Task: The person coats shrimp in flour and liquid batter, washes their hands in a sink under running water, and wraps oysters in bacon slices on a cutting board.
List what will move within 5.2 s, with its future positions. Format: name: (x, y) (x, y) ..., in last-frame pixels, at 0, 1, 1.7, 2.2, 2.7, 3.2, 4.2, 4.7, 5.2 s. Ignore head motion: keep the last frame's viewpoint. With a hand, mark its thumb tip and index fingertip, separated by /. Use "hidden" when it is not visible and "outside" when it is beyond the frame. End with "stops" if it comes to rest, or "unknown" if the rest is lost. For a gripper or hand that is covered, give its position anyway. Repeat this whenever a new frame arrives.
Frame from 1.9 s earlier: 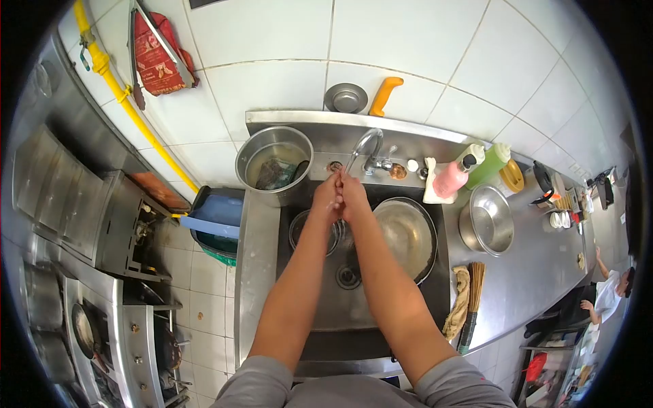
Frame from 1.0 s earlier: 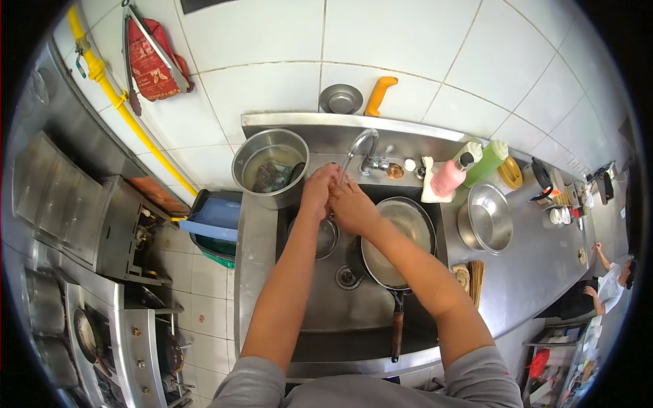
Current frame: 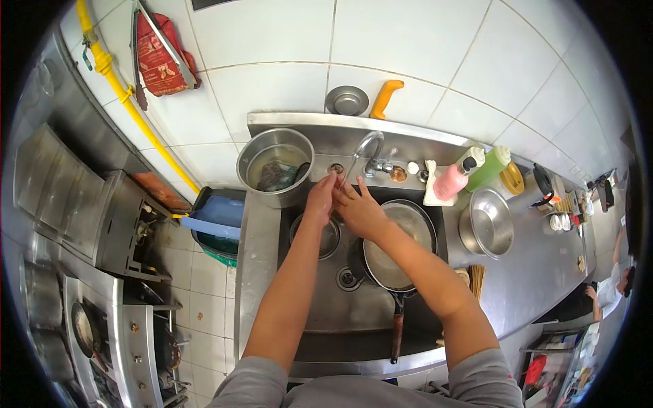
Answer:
left hand: (339, 175)/(343, 175) (343, 170)/(352, 173) (329, 164)/(336, 172) (339, 154)/(348, 170) (340, 178)/(346, 181) (347, 189)/(352, 184) (334, 178)/(344, 169) (335, 174)/(348, 164) (331, 171)/(348, 160)
right hand: (344, 211)/(331, 192) (339, 212)/(338, 200) (335, 212)/(333, 211) (364, 175)/(339, 173) (344, 174)/(325, 176) (348, 175)/(326, 181) (375, 169)/(341, 156) (386, 171)/(355, 157) (370, 156)/(354, 146)

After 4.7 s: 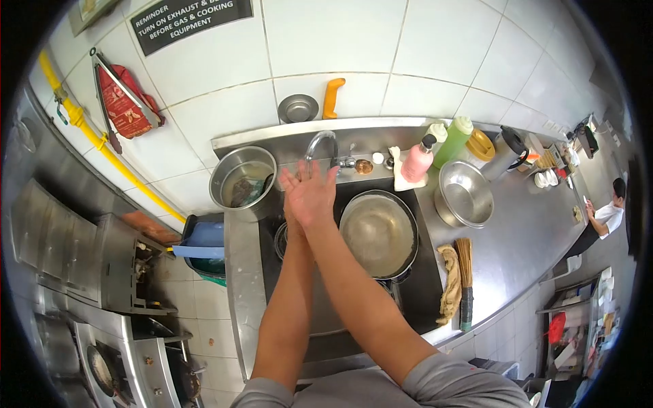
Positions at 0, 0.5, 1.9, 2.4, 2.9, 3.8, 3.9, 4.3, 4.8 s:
chrome faucet handle: (350, 162) (350, 162) (350, 162) (353, 161) (382, 164) hidden hidden hidden hidden
left hand: (294, 178)/(305, 167) (289, 176)/(304, 163) (312, 164)/(318, 181) (310, 188)/(313, 188) (327, 186)/(332, 201) (516, 340)/(514, 338) (514, 334)/(511, 333) (513, 318)/(509, 316) (544, 321)/(542, 320)
right hand: (338, 165)/(310, 159) (323, 155)/(308, 149) (307, 170)/(294, 176) (359, 144)/(363, 136) (372, 224)/(365, 215) (519, 369)/(514, 366) (522, 374)/(517, 372) (560, 347)/(554, 345) (558, 353)/(556, 352)

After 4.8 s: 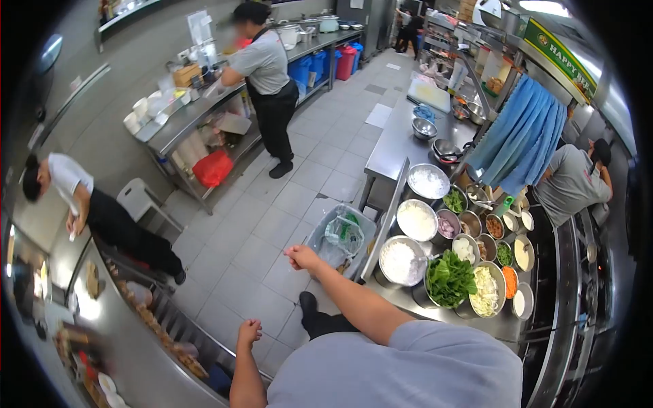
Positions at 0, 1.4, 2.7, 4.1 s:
left hand: (259, 318)/(259, 319) (294, 149)/(290, 153) (360, 87)/(358, 88) (420, 65)/(420, 65)
right hand: (284, 250)/(283, 253) (333, 184)/(332, 190) (387, 75)/(386, 77) (412, 63)/(413, 65)

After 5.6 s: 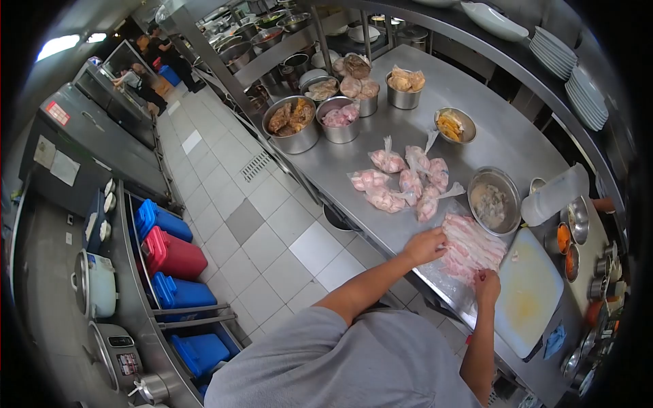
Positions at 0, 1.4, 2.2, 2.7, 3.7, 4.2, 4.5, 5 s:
raw bacon slice: (464, 269) (458, 266) (464, 275) (462, 280) (466, 277) (508, 295) (516, 302) (517, 322)
left hand: (446, 248)/(443, 243) (446, 252)/(446, 246) (452, 274)/(451, 271) (450, 273)/(454, 272) (444, 259)/(450, 258) (445, 252)/(446, 251) (485, 276)/(491, 266) (498, 319)/(494, 316)
right hand: (477, 275)/(481, 274) (462, 271)/(464, 266) (456, 274)/(452, 278) (453, 281)/(455, 278) (470, 288)/(467, 287) (522, 303)/(520, 297) (527, 303)/(523, 298) (511, 314)/(512, 311)

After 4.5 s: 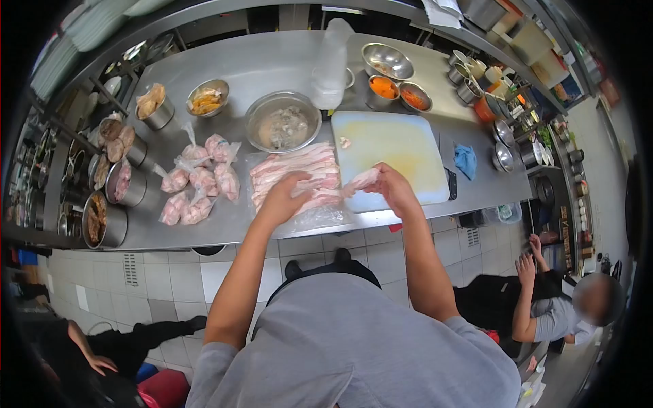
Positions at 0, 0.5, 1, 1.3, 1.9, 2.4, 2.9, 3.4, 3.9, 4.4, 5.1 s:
raw bacon slice: (352, 186) (383, 195) (415, 170) (421, 163) (407, 166) (406, 163) (406, 163) (406, 163) (406, 163) (406, 163) hidden
raw bacon slice: hidden (304, 202) (304, 202) (304, 202) (304, 202) (304, 202) (311, 201) (315, 206) (320, 196) (389, 164) (413, 154)
left hand: (308, 192)/(306, 178) (366, 207)/(363, 207) (390, 190)/(387, 188) (401, 177)/(398, 170) (388, 199)/(385, 194) (302, 201)/(289, 203) (319, 211)/(314, 209) (306, 206)/(309, 196) (307, 201)/(304, 199) (380, 163)/(379, 149) (411, 164)/(410, 162)
right hand: (378, 170)/(370, 170) (376, 191)/(376, 188) (407, 156)/(408, 154) (413, 148)/(414, 147) (414, 141)/(415, 139) (361, 198)/(359, 194) (312, 206)/(308, 210) (311, 210)/(311, 211) (338, 191)/(336, 194) (395, 156)/(393, 158) (419, 136)/(419, 134)

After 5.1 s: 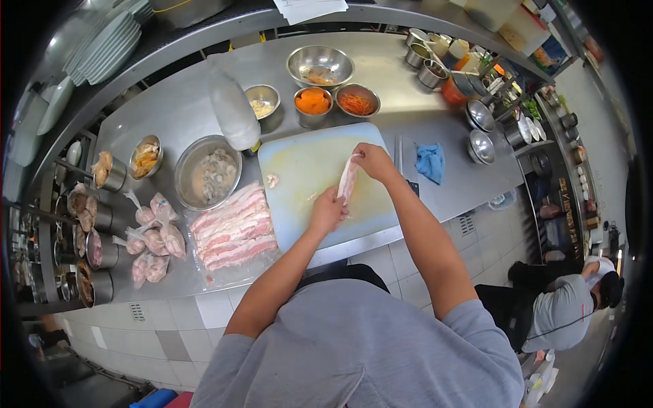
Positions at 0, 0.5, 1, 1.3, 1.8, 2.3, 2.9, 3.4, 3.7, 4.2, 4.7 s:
raw bacon slice: (347, 182) (348, 177) (344, 181) (342, 194) (336, 207) (344, 180) stops
gray shucked oyster: hidden hidden hidden hidden hidden hidden (199, 171) (252, 207) (351, 207) (336, 214) (338, 210)
left hand: (345, 195)/(347, 190) (342, 199)/(342, 191) (292, 217)/(295, 215) (237, 228)/(238, 223) (207, 245)/(201, 239) (204, 246)/(198, 239) (202, 246)/(196, 240) (211, 245)/(206, 240) (294, 233)/(290, 226) (336, 224)/(327, 221) (338, 215)/(334, 207)
right hand: (353, 157)/(355, 154) (359, 146)/(359, 139) (335, 236)/(328, 212) (342, 200)/(338, 176) (315, 189)/(315, 169) (210, 163)/(204, 157) (199, 169)/(194, 167) (251, 203)/(250, 199) (353, 206)/(354, 202) (341, 207)/(344, 204) (376, 237)/(378, 230)

